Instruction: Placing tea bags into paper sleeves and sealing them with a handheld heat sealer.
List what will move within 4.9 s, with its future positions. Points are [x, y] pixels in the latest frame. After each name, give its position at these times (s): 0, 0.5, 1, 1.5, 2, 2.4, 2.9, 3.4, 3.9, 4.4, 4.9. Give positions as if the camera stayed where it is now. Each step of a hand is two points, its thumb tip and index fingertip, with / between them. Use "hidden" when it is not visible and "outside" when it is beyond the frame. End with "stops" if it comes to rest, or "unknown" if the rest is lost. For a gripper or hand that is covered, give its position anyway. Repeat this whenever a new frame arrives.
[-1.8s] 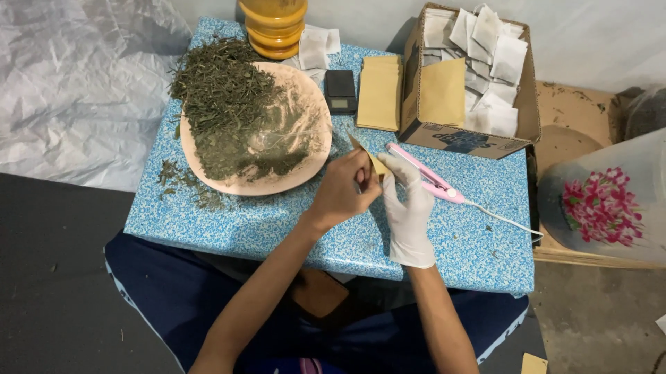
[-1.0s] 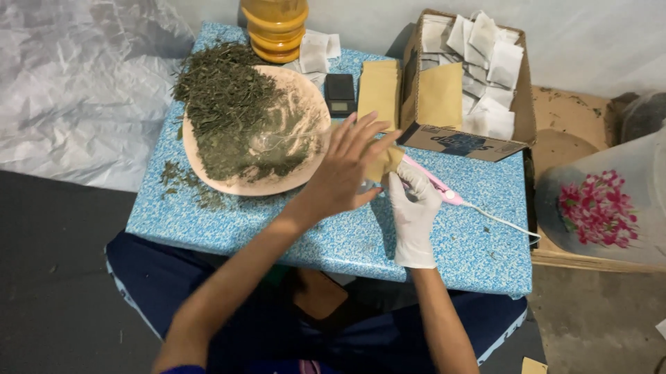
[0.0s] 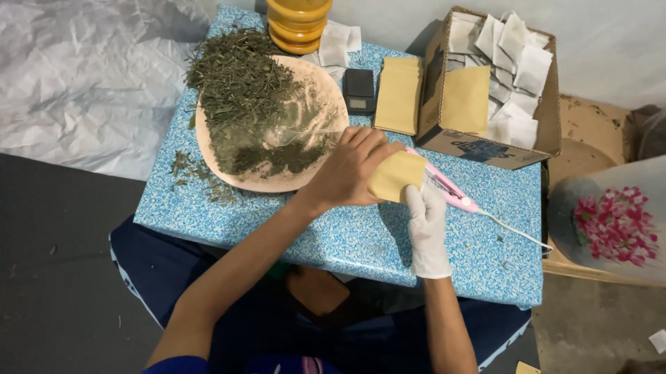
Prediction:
tan paper sleeve: [393, 176] [392, 182] [396, 184] [370, 149] [371, 154] [367, 146] stops
white tea bag: hidden hidden hidden [369, 189] [372, 185] [409, 143] [422, 136] [406, 140] [403, 145] stops
left hand: [397, 191]/[405, 146] [406, 216]/[408, 159] [405, 210]/[414, 156] [388, 186]/[385, 119] [391, 182]/[388, 125] [390, 179]/[383, 113] [391, 170]/[377, 107] [390, 170]/[375, 111] stops
right hand: [412, 189]/[398, 184] [410, 185]/[392, 180] [432, 184]/[401, 168] [379, 172]/[385, 154] [385, 181]/[395, 151] [412, 139]/[435, 126] [437, 135]/[447, 136] [420, 145]/[432, 134] [410, 148]/[417, 136] [403, 148]/[412, 129] [402, 145]/[389, 147]

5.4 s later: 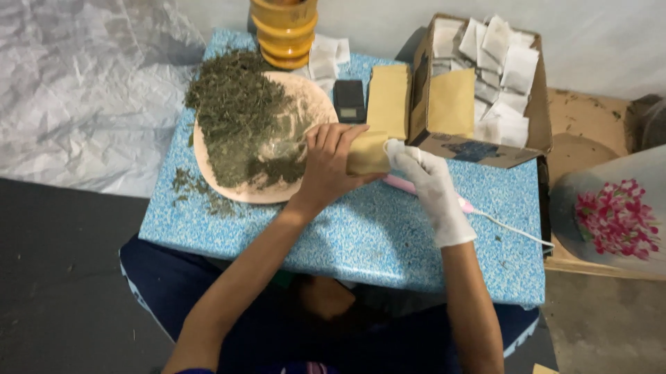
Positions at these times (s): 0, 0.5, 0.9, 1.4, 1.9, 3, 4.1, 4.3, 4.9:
tan paper sleeve: [361, 153] [360, 155] [366, 161] [370, 163] [366, 157] [363, 158] [367, 162] [384, 161] [384, 180]
white tea bag: [392, 152] [390, 158] [391, 163] [399, 168] [393, 158] hidden hidden hidden hidden
left hand: [389, 175]/[367, 125] [383, 170]/[364, 129] [385, 172]/[365, 140] [383, 176]/[377, 127] [389, 172]/[368, 121] [394, 169]/[364, 126] [393, 174]/[365, 139] [392, 183]/[378, 147] [387, 170]/[370, 168]
right hand: [383, 153]/[387, 178] [384, 172]/[376, 167] [378, 174]/[375, 178] [429, 151]/[394, 151] [383, 182]/[378, 169] [385, 171]/[378, 160] [373, 175]/[370, 177] [395, 167]/[396, 159] [403, 159]/[422, 118]

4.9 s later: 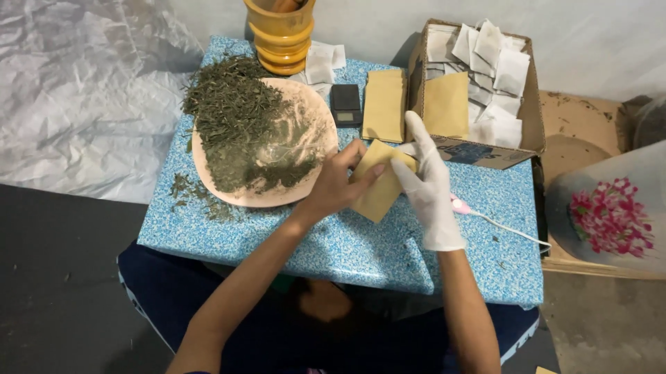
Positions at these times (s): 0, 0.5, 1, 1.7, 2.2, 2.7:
left hand: [383, 170]/[367, 169] [371, 156]/[365, 117] [378, 164]/[372, 126] [378, 163]/[371, 126] [377, 163]/[370, 126] [374, 159]/[368, 124]
right hand: [399, 160]/[416, 119] [377, 182]/[394, 129] [365, 186]/[393, 131] [364, 185]/[394, 132] [364, 187]/[393, 133] [364, 179]/[394, 131]

